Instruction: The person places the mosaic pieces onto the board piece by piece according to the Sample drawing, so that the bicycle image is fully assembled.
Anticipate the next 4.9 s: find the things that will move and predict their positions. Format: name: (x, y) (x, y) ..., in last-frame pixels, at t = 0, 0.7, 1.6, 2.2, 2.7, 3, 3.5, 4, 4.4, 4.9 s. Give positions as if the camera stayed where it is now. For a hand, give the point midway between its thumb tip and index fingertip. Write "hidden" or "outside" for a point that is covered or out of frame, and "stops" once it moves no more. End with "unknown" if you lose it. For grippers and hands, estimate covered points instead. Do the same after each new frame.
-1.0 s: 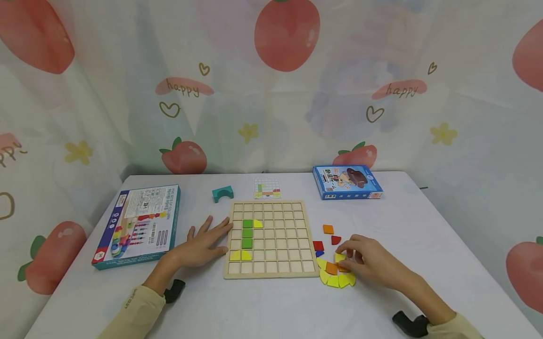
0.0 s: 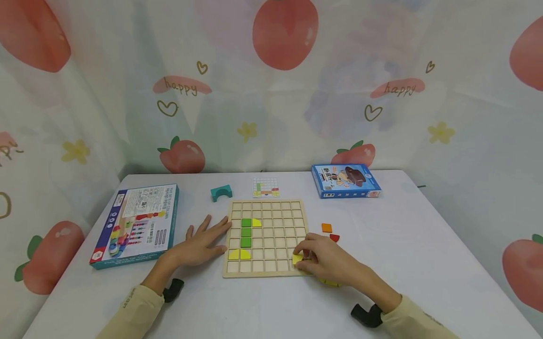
yellow quarter-circle mosaic piece: (297, 260) (272, 261) (248, 264) stops
right hand: (304, 261) (279, 263) (256, 266) (252, 267) (252, 267) (252, 267) (253, 267) (259, 266) (277, 261) (305, 258)

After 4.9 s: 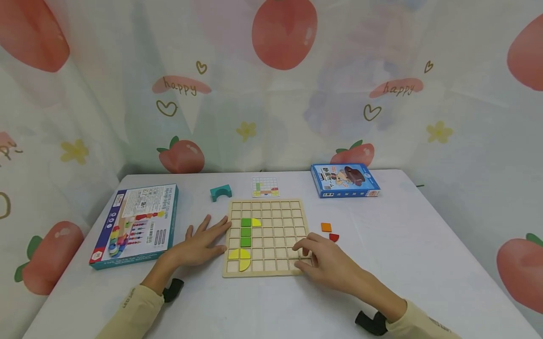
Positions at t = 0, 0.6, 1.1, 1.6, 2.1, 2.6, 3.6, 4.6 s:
right hand: (304, 258) (332, 265) (352, 274) (355, 278) (356, 278) (358, 280) (360, 285) (364, 290)

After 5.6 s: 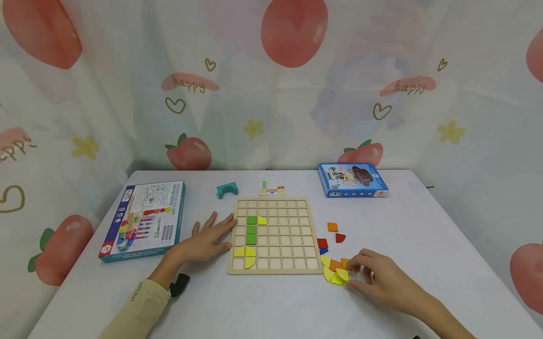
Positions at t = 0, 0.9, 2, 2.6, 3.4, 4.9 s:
yellow quarter-circle mosaic piece: (343, 274) (309, 261) (265, 254) (242, 255) (238, 262) (238, 263)
right hand: (353, 279) (320, 265) (277, 257) (256, 260) (251, 265) (252, 266)

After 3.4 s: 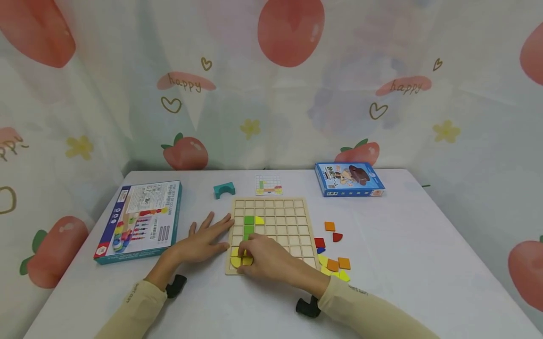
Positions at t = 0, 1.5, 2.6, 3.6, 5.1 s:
right hand: (249, 265) (249, 266) (285, 255) (330, 229) (342, 226)

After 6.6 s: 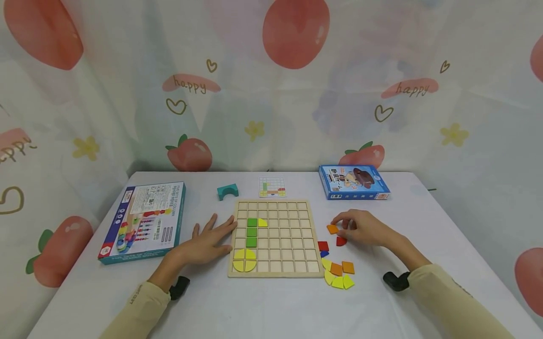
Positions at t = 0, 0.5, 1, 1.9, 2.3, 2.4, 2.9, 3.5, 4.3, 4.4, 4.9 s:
orange square mosaic piece: (333, 229) (335, 226) (330, 229) (300, 242) (287, 246) (284, 247) (271, 251) (265, 253) stops
right hand: (343, 230) (346, 228) (341, 231) (313, 244) (299, 249) (296, 249) (284, 253) (277, 255) stops

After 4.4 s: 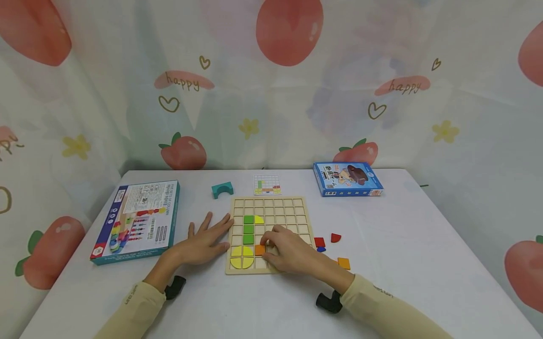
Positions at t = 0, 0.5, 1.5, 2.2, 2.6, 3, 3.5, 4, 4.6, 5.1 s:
orange square mosaic piece: (344, 263) (344, 263) (344, 263) (344, 263) (344, 263) (344, 263) (343, 263) (346, 263) (343, 259) (333, 255)
right hand: (272, 251) (272, 251) (306, 248) (340, 254) (351, 263) (355, 267) (356, 266) (356, 265) (355, 262) (344, 259)

